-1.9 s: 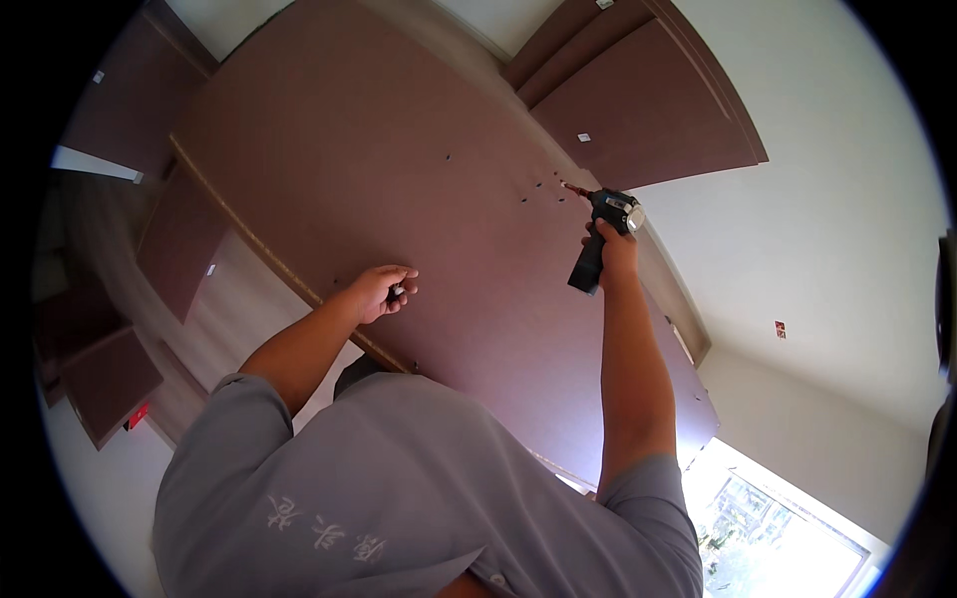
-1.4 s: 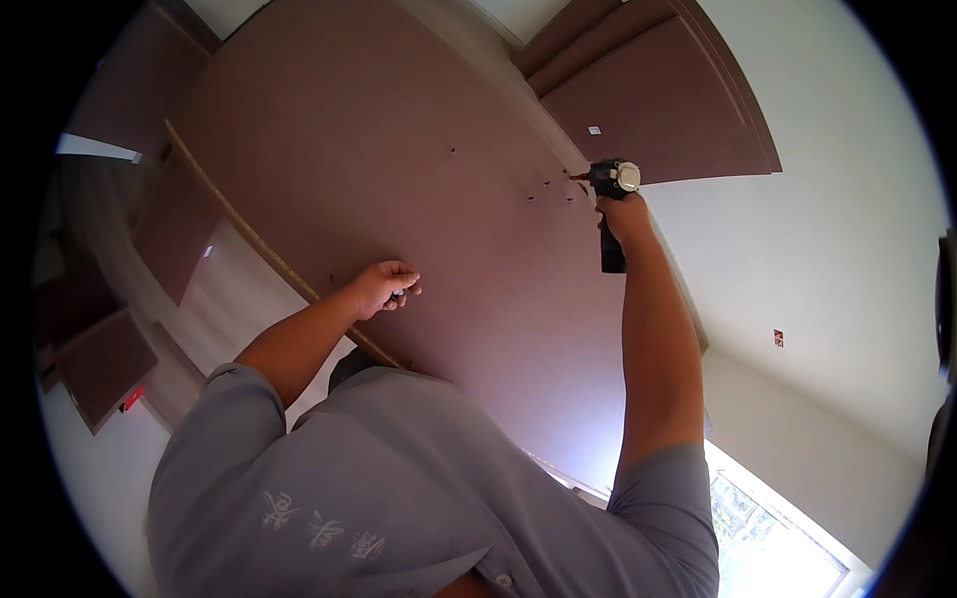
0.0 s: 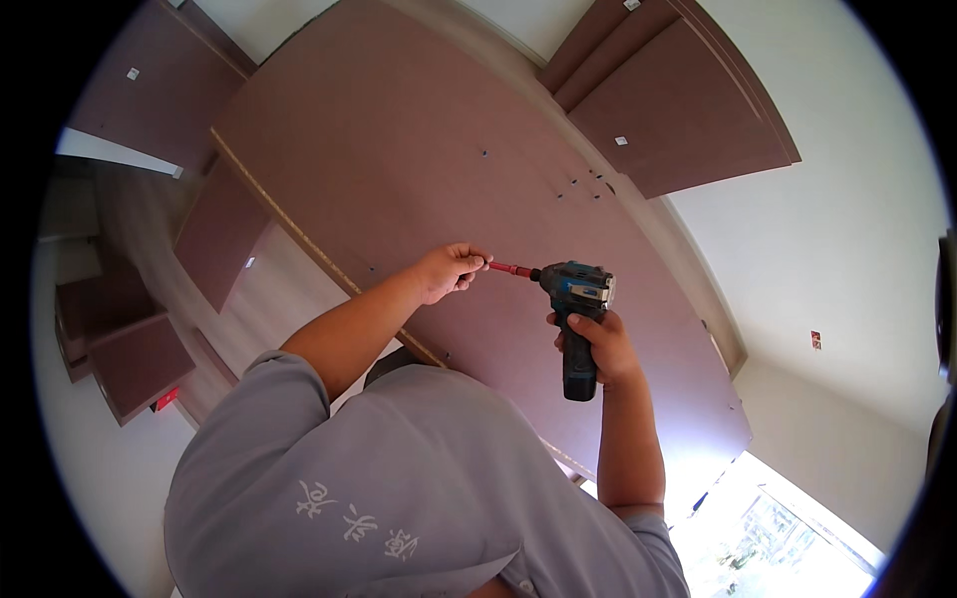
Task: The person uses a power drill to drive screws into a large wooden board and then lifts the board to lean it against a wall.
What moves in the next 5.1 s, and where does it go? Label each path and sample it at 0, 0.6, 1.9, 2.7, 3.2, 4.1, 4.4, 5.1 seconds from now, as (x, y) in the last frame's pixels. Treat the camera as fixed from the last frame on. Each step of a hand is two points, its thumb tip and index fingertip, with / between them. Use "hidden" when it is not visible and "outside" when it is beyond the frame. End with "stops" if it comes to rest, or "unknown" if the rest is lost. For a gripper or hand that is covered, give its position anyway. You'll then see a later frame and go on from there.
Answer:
cordless power drill with red bit: (577, 295) (606, 263) (637, 172) (612, 415) (572, 511) (590, 545) (619, 532) (662, 496)
single connector screw: (487, 263) (557, 225) (593, 162) hidden hidden hidden hidden hidden
left hand: (480, 262)/(488, 262) (455, 260)/(459, 270) (445, 251)/(441, 270) (382, 413)/(382, 421) (412, 417)/(412, 409) (539, 459)/(529, 465) (537, 469)/(530, 476) (537, 412)/(529, 433)
right hand: (572, 319)/(565, 304) (590, 275)/(591, 272) (624, 186)/(629, 189) (603, 421)/(596, 418) (560, 516)/(559, 509) (578, 547)/(576, 541) (606, 537)/(608, 525) (651, 497)/(650, 489)

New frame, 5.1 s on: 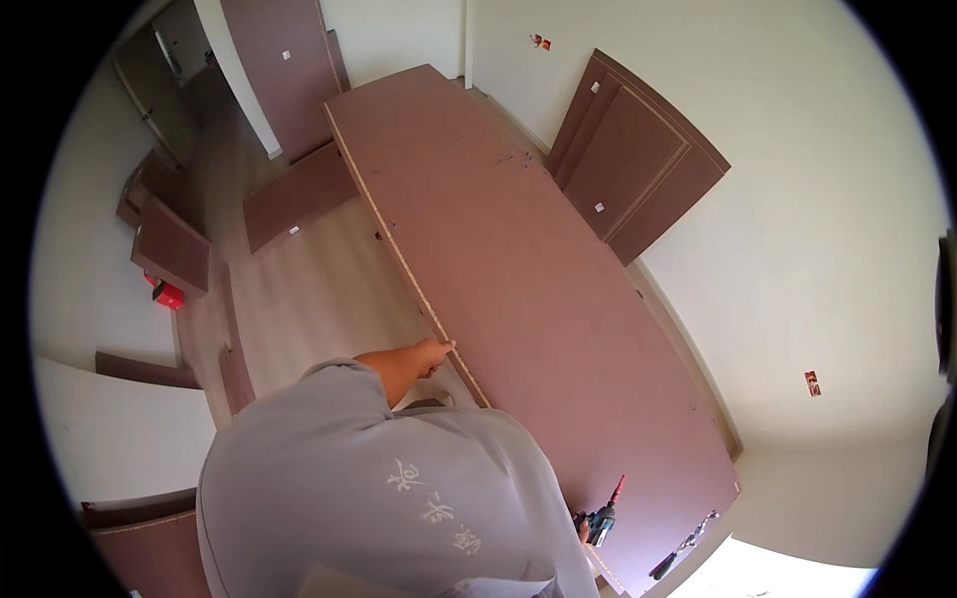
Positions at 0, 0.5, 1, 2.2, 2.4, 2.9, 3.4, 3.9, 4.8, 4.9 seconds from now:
cordless power drill with red bit: (600, 523) (604, 515) (597, 514) (665, 544) (663, 537) (655, 532) (663, 542) stops
handful of screws: hidden hidden hidden hidden hidden hidden (614, 492) (628, 558) hidden hidden
left hand: (454, 341)/(441, 357) (458, 361)/(454, 376) (456, 360)/(455, 373) (437, 340)/(427, 349) (449, 344)/(437, 350) (502, 368)/(492, 371) (623, 496)/(620, 488) (551, 416)/(548, 410) (430, 320)/(429, 331) (428, 318)/(427, 327)
right hand: (585, 524)/(586, 516) (590, 505)/(589, 499) (580, 505)/(578, 501) (650, 553)/(666, 553) (652, 550)/(669, 545) (645, 552)/(663, 542) (625, 518)/(621, 508) (639, 567)/(635, 556) (586, 559)/(576, 550) (584, 555)/(574, 547)

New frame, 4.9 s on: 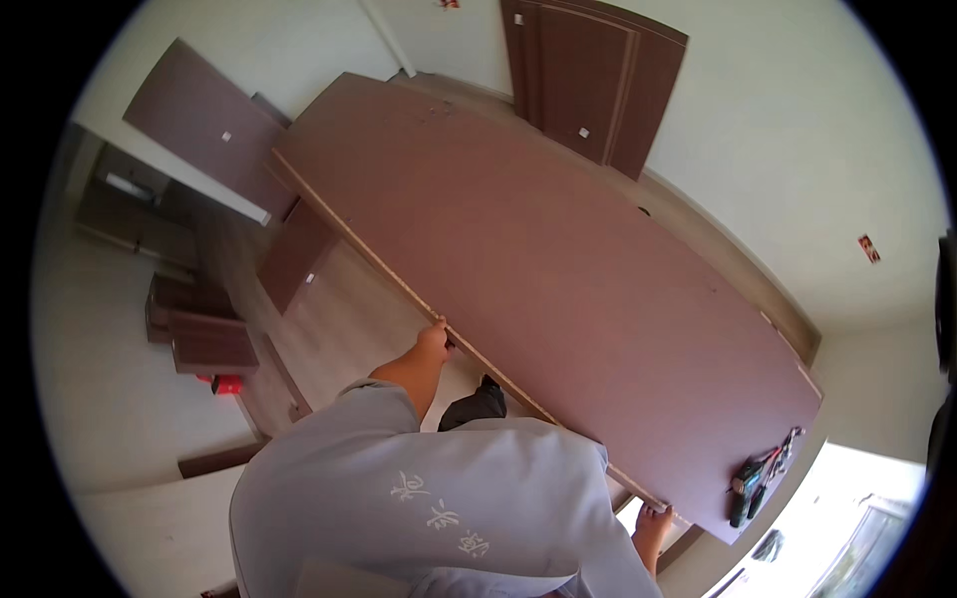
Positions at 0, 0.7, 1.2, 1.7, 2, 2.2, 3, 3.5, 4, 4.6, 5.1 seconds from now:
large brown wooden board: (531, 277) (496, 284) (550, 293) (499, 268) (498, 276) (503, 284) (527, 273) (507, 167) (479, 144) (470, 132) (476, 127)
left hand: (438, 320)/(443, 328) (420, 317)/(420, 318) (411, 318)/(416, 320) (414, 328)/(418, 329) (413, 330)/(417, 335) (404, 323)/(405, 328) (372, 192)/(379, 214) (433, 90)/(447, 117) (464, 163)/(474, 178) (451, 220)/(459, 228) (435, 195)/(458, 198)
right hand: (674, 505)/(665, 498) (657, 492)/(646, 486) (646, 496)/(636, 493) (655, 501)/(645, 497) (664, 502)/(655, 496) (672, 515)/(666, 508) (802, 493)/(784, 499) (851, 301)/(868, 321) (639, 147)/(676, 161) (623, 144)/(673, 157) (637, 150)/(698, 168)

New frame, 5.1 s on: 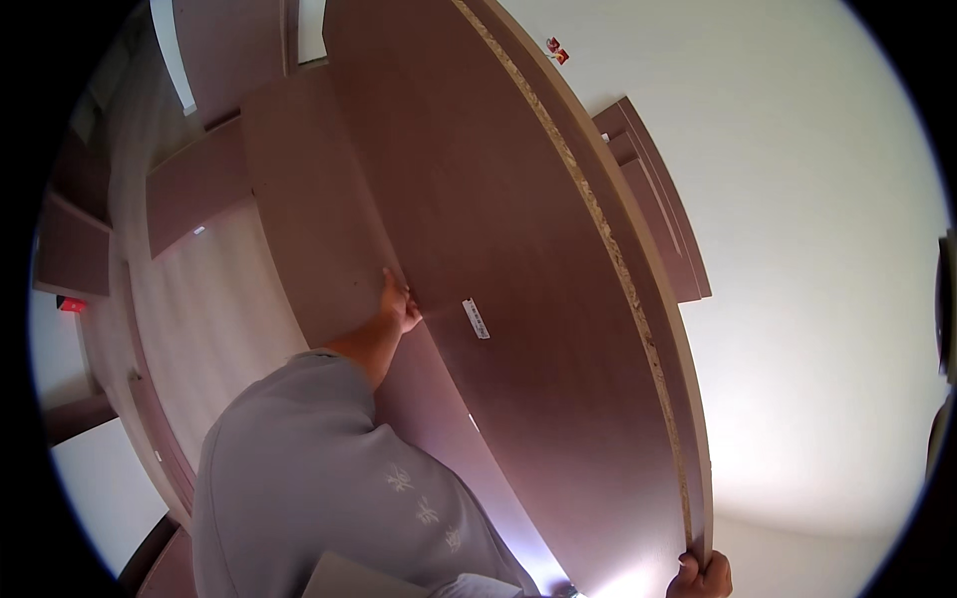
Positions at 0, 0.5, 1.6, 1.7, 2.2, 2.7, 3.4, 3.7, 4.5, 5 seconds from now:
large brown wooden board: (523, 284) (492, 283) (441, 338) (438, 338) (430, 363) (405, 344) (391, 311) (391, 323) (410, 364) (429, 387)
left hand: (393, 269)/(416, 283) (337, 282)/(359, 297) (266, 307)/(294, 317) (266, 304)/(291, 316) (254, 290)/(274, 307) (254, 296)/(273, 305) (259, 309)/(274, 317) (256, 314)/(271, 322) (249, 305)/(268, 312) (258, 305)/(267, 314)
right hand: (683, 553)/(696, 556) (714, 502)/(714, 513) (652, 404)/(647, 425) (645, 402)/(639, 421) (610, 391)/(606, 412) (586, 396)/(584, 418) (589, 402)/(588, 423) (589, 400)/(588, 421) (574, 391)/(574, 409) (529, 432)/(552, 424)

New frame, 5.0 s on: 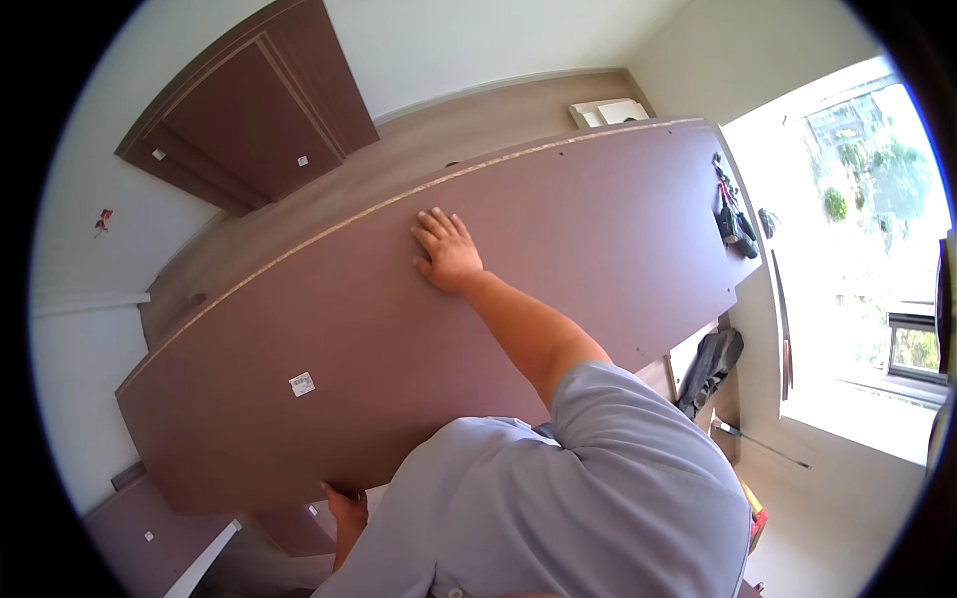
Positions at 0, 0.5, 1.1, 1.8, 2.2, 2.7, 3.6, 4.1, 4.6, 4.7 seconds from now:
cordless power drill with red bit: (731, 230) (731, 230) (731, 230) (714, 226) (758, 248) (789, 342) (783, 309) (750, 312) (696, 343) (692, 349)
large brown wooden board: (404, 321) (423, 291) (422, 276) (459, 273) stops
handful of screws: hidden hidden hidden hidden (734, 240) (725, 250) (705, 271) (669, 319) (610, 341) (604, 344)
single connector screw: hidden hidden hidden hidden hidden hidden hidden (654, 302) (626, 334) (626, 345)
left hand: (323, 483)/(334, 472) (355, 452)/(370, 443) (374, 447)/(371, 460) (618, 366)/(597, 352) (651, 330)/(640, 319) (714, 245)/(704, 229) (700, 253)/(704, 261) (667, 295)/(670, 305) (612, 322)/(611, 326) (571, 333)/(575, 333)
right hand: (418, 260)/(417, 228) (564, 356)/(550, 333) (646, 333)/(645, 313) (721, 245)/(722, 223) (751, 269)/(753, 248) (761, 357)/(764, 346) (762, 330)/(761, 318) (738, 335)/(728, 316) (691, 365)/(686, 347) (691, 367)/(687, 351)

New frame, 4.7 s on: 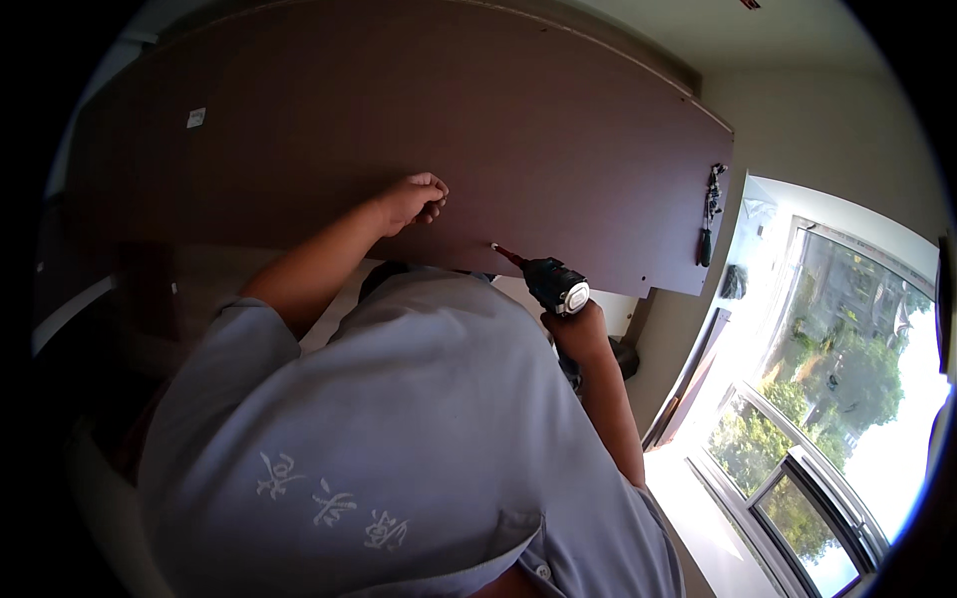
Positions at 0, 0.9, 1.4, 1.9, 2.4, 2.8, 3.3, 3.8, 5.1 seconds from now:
cordless power drill with red bit: (556, 290) (523, 281) (518, 280) (529, 281) (566, 264) (568, 258) (587, 223) (582, 208) (586, 13)
handful of screws: (467, 224) (399, 212) (403, 207) (416, 213) (430, 221) (432, 216) hidden hidden hidden
single connector screw: hidden hidden (433, 187) (436, 186) (465, 205) (468, 202) (484, 168) (482, 161) (549, 26)
left hand: (443, 192)/(447, 195) (424, 190)/(426, 193) (426, 183)/(432, 190) (429, 187)/(436, 191) (456, 197)/(461, 199) (464, 191)/(467, 196) (479, 162)/(483, 170) (475, 150)/(479, 159) (379, 186)/(379, 197)
right hand: (546, 315)/(555, 297) (539, 306)/(552, 285) (533, 300)/(544, 282) (549, 307)/(556, 285) (559, 300)/(559, 260) (561, 296)/(561, 256) (577, 261)/(577, 225) (574, 249)/(572, 214) (578, 32)/(583, 33)

